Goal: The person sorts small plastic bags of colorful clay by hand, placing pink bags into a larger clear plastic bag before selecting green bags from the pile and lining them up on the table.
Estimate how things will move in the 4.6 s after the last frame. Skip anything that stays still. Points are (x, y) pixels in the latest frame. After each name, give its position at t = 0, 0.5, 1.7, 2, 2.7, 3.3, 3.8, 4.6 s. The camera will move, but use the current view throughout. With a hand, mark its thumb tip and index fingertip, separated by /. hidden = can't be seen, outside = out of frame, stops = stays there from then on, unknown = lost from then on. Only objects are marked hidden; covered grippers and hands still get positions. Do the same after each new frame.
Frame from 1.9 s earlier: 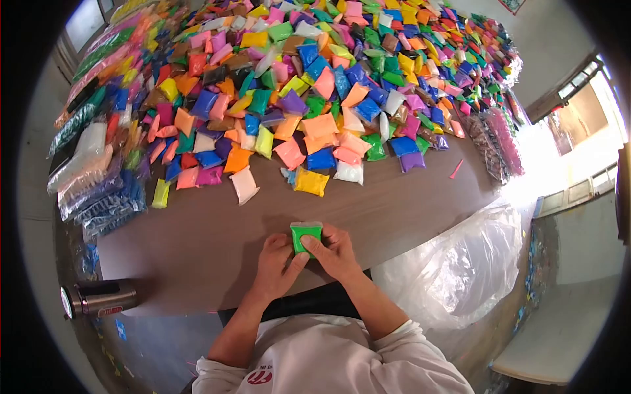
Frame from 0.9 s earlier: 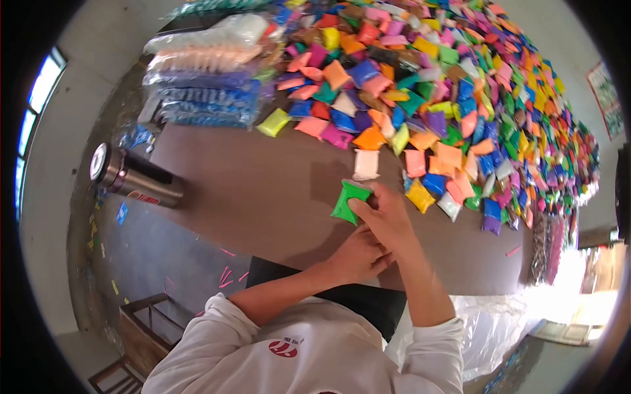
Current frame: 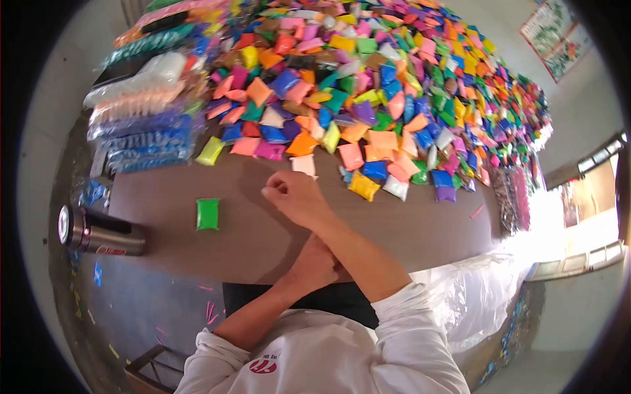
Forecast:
green clay bag: (421, 173) (421, 173) (351, 230) (345, 233) (354, 232) (246, 214) (231, 213) (234, 214)
left hand: (351, 262)/(350, 247) (350, 252)/(345, 251) (343, 247)/(338, 248) (345, 246)/(340, 249) (345, 247)/(337, 253) (344, 256)/(350, 244) (343, 258)/(348, 245) (347, 254)/(342, 253)
right hand: (266, 193)/(271, 186) (426, 174)/(431, 177) (352, 224)/(346, 216) (350, 226)/(342, 217) (354, 230)/(350, 221) (247, 210)/(248, 206) (236, 208)/(244, 197) (403, 174)/(402, 174)

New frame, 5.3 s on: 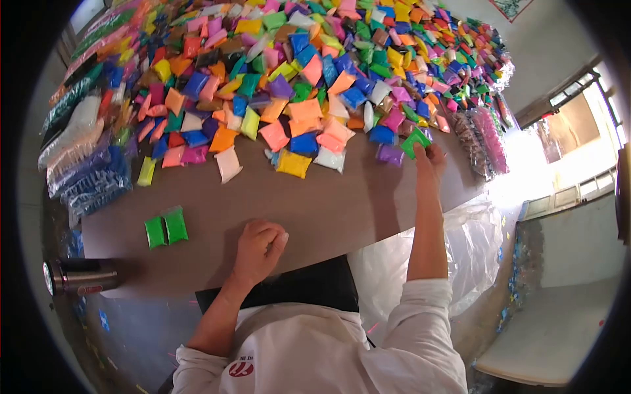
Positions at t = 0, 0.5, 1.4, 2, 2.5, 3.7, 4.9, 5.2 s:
green clay bag: (415, 142) (280, 223) (276, 222) (280, 221) (210, 207) (198, 218) stops
green clay bag: (302, 91) (302, 91) (302, 91) (302, 91) (302, 91) (302, 91) (280, 223) (280, 221)
left hand: (286, 237)/(282, 239) (280, 240)/(278, 236) (267, 232)/(275, 242) (271, 235)/(272, 243) (282, 246)/(279, 244) (283, 244)/(276, 248) stops
right hand: (416, 145)/(416, 147) (280, 223)/(279, 216) (278, 225)/(274, 217) (278, 234)/(278, 219) (212, 210)/(216, 202) (308, 85)/(319, 88) (276, 221)/(274, 212) (280, 226)/(279, 219)

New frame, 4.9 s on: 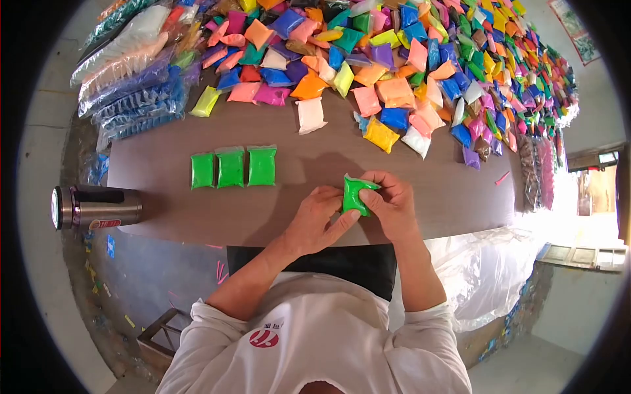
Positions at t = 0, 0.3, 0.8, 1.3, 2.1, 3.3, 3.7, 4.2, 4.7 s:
green clay bag: (358, 195) (357, 193) (359, 193) (322, 161) (291, 166) stops
green clay bag: hidden hidden hidden hidden hidden (429, 102) (364, 209) (352, 193) (348, 193)
left hand: (358, 216)/(354, 208) (357, 214)/(352, 208) (356, 216)/(354, 206) (355, 222)/(347, 220) (353, 221)/(355, 214) (357, 216)/(350, 216) (359, 221)/(350, 212) (358, 216)/(352, 210) (355, 216)/(343, 218)
right hand: (361, 193)/(358, 182) (362, 198)/(359, 190) (360, 202)/(353, 190) (327, 163)/(328, 156) (293, 166)/(301, 151) (432, 110)/(427, 106) (371, 213)/(358, 199) (359, 201)/(354, 196) (351, 198)/(349, 194)

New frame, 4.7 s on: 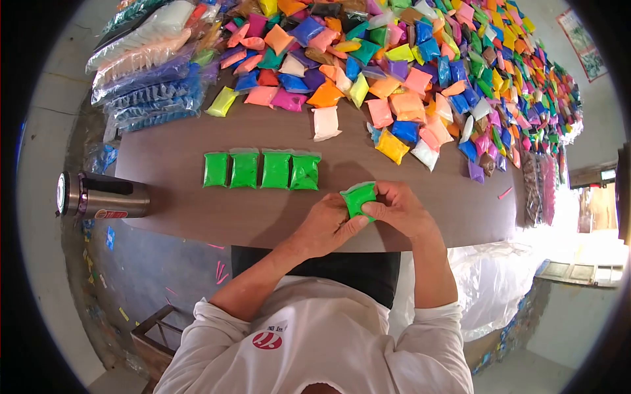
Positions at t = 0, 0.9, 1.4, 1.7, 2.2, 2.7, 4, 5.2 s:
green clay bag: (360, 200) (335, 176) stops
green clay bag: hidden (379, 33) (379, 33) (383, 28) (403, 178) (374, 188) (362, 183) (365, 181)
right hand: (363, 206)/(360, 202) (343, 174)/(355, 161) (384, 42)/(395, 45) (380, 34)/(394, 38) (407, 181)/(404, 180) (376, 191)/(378, 185) (361, 183)/(372, 171) (501, 142)/(504, 140)

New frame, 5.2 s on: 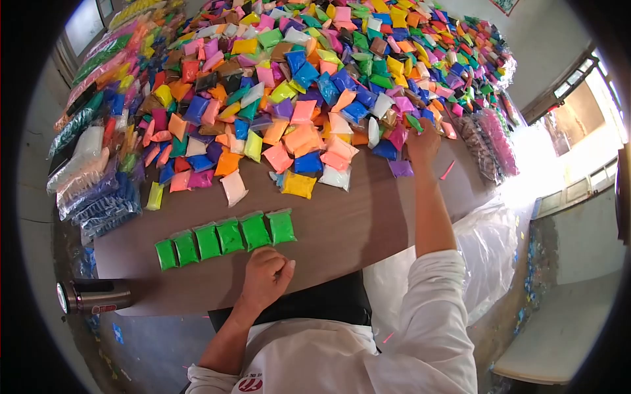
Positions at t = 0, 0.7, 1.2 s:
green clay bag: (414, 123) (313, 242) (313, 235)
right hand: (416, 126)/(419, 122) (318, 240)/(313, 237) (316, 233)/(312, 224)

